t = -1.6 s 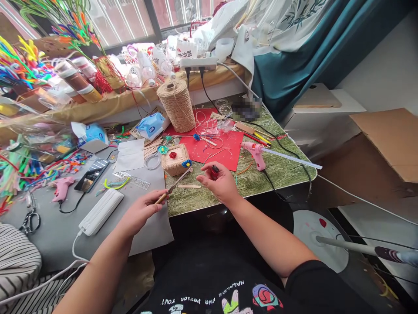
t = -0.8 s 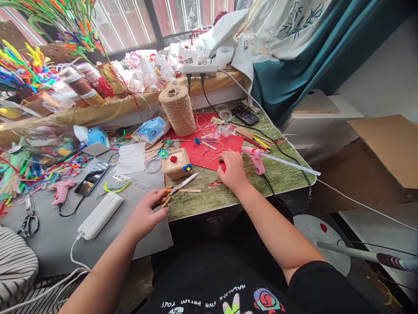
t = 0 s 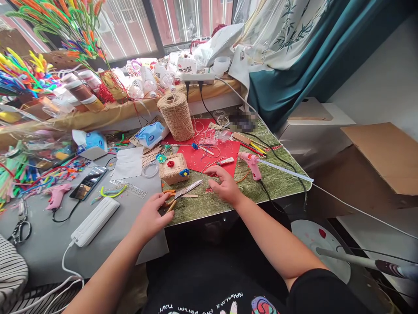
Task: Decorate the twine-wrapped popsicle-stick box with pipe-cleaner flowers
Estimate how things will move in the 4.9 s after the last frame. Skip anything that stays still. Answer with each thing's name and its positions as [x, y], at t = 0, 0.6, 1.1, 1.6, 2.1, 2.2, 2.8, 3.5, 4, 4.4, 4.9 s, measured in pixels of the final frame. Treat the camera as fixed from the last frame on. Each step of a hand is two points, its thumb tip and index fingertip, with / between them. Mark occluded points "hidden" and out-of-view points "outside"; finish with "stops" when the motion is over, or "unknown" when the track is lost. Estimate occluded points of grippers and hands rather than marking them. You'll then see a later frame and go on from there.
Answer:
orange-handled scissors: [178, 195] [176, 195] [174, 195] [172, 198] [174, 197] [174, 197] [174, 195] [174, 195] [175, 194] [185, 192] [193, 188]
left hand: [171, 210]/[173, 196] [171, 211]/[170, 195] [166, 208]/[168, 195] [169, 205]/[164, 202] [172, 203]/[166, 203] [173, 203]/[168, 202] [173, 202]/[166, 204] [172, 202]/[165, 205] [173, 203]/[166, 201] [188, 202]/[177, 194] [190, 197]/[186, 202]
right hand: [209, 180]/[206, 176] [212, 177]/[208, 175] [213, 177]/[208, 176] [215, 174]/[212, 175] [216, 174]/[213, 174] [216, 174]/[213, 174] [217, 173]/[213, 173] [219, 172]/[216, 171] [217, 172]/[214, 171] [198, 205]/[202, 199] [199, 198]/[196, 209]

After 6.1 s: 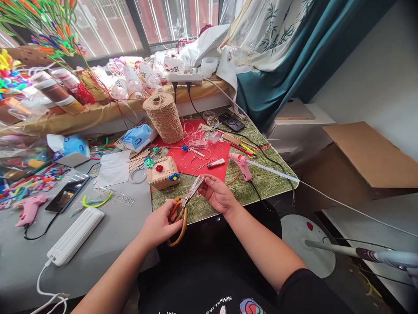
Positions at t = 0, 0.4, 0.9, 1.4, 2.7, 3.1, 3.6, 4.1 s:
orange-handled scissors: [184, 204] [174, 203] [172, 211] [178, 199] [202, 188] [198, 183] stops
left hand: [181, 219]/[178, 213] [179, 217]/[175, 207] [177, 220]/[178, 211] [183, 204]/[190, 206] [134, 158]/[139, 158] [134, 157]/[139, 154] [141, 158]/[146, 158] [145, 159]/[150, 160]
right hand: [205, 178]/[203, 177] [213, 158]/[212, 153] [188, 229]/[187, 220] [194, 229]/[198, 213] [213, 189]/[207, 198] [207, 208]/[208, 202] [215, 196]/[212, 192] [216, 197]/[214, 196]

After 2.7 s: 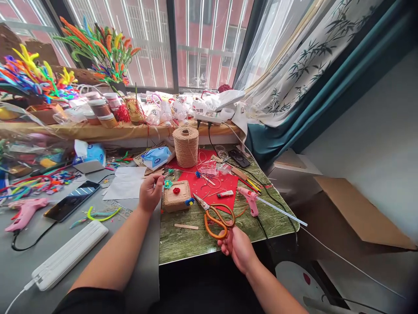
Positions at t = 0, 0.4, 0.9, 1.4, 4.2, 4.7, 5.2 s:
right hand: [227, 219]/[220, 228] [223, 238]/[221, 232] [229, 227]/[225, 222] [229, 228]/[226, 227] [204, 247]/[194, 231] [199, 278]/[189, 265] [219, 222]/[220, 226]

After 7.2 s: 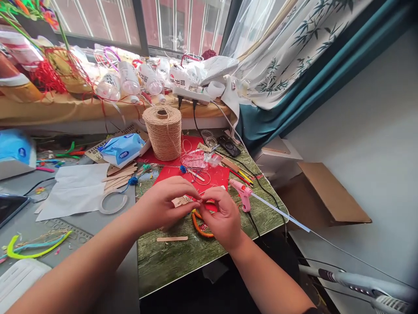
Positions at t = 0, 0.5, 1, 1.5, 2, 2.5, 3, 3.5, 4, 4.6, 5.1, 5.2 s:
left hand: [198, 204]/[200, 201] [195, 203]/[194, 200] [193, 202]/[190, 202] [191, 209]/[188, 210] [183, 204]/[184, 203] [189, 209]/[193, 207] [189, 212]/[189, 210] [191, 206]/[192, 203] [190, 200]/[186, 199] [191, 212]/[190, 212] [181, 191]/[182, 190] [167, 168]/[168, 166]
right hand: [201, 204]/[202, 199] [200, 206]/[202, 201] [197, 201]/[199, 198] [193, 206]/[197, 204] [191, 204]/[196, 207] [201, 212]/[203, 217] [199, 213]/[204, 219] [199, 207]/[202, 212] [210, 192]/[204, 191] [198, 212]/[192, 212] [210, 184]/[206, 180] [213, 181]/[208, 179]

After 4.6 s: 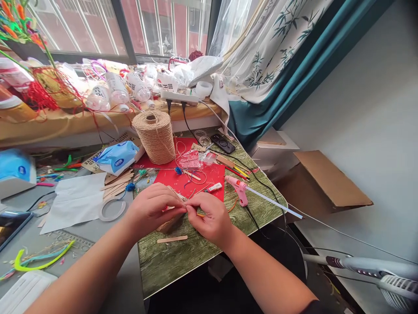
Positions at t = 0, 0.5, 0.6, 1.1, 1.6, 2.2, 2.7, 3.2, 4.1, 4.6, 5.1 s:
large spool of jute twine: [155, 136] [155, 136] [155, 136] [156, 137] [36, 67] [122, 115] [154, 133] [150, 137] [146, 135] stops
twine-wrapped box with flowers: [168, 220] [168, 220] [168, 220] [168, 220] [168, 220] [168, 220] [168, 220] [168, 220] [168, 220] [168, 220] [159, 210]
left hand: [183, 210]/[182, 211] [172, 191]/[173, 190] [156, 171]/[157, 169] [163, 141]/[152, 127] [64, 104]/outside unknown
right hand: [189, 210]/[184, 210] [203, 182]/[199, 179] [207, 179]/[202, 177] [207, 182]/[202, 183] [205, 183]/[201, 184] [206, 182]/[202, 182] [206, 183]/[202, 180] [207, 183]/[203, 183] [206, 184]/[202, 186] [191, 212]/[182, 198] [185, 209]/[180, 202]

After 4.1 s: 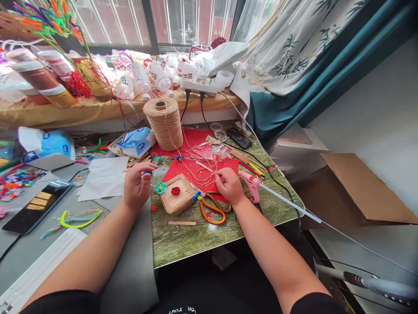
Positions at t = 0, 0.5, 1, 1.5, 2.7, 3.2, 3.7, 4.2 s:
twine-wrapped box with flowers: [177, 194] [177, 194] [174, 194] [173, 193] [184, 204] [153, 183] [166, 193] [171, 195]
left hand: [151, 176]/[154, 170] [177, 213]/[161, 176] [178, 210]/[161, 179] [174, 208]/[160, 178] [176, 222]/[168, 181] [149, 207]/[127, 167] [164, 211]/[147, 174] [164, 215]/[151, 177]
right hand: [217, 176]/[214, 178] [201, 199]/[193, 186] [196, 196]/[191, 189] [190, 197]/[189, 195] [215, 211]/[209, 202] [224, 208]/[218, 206] [189, 222]/[177, 216] [189, 213]/[184, 215]

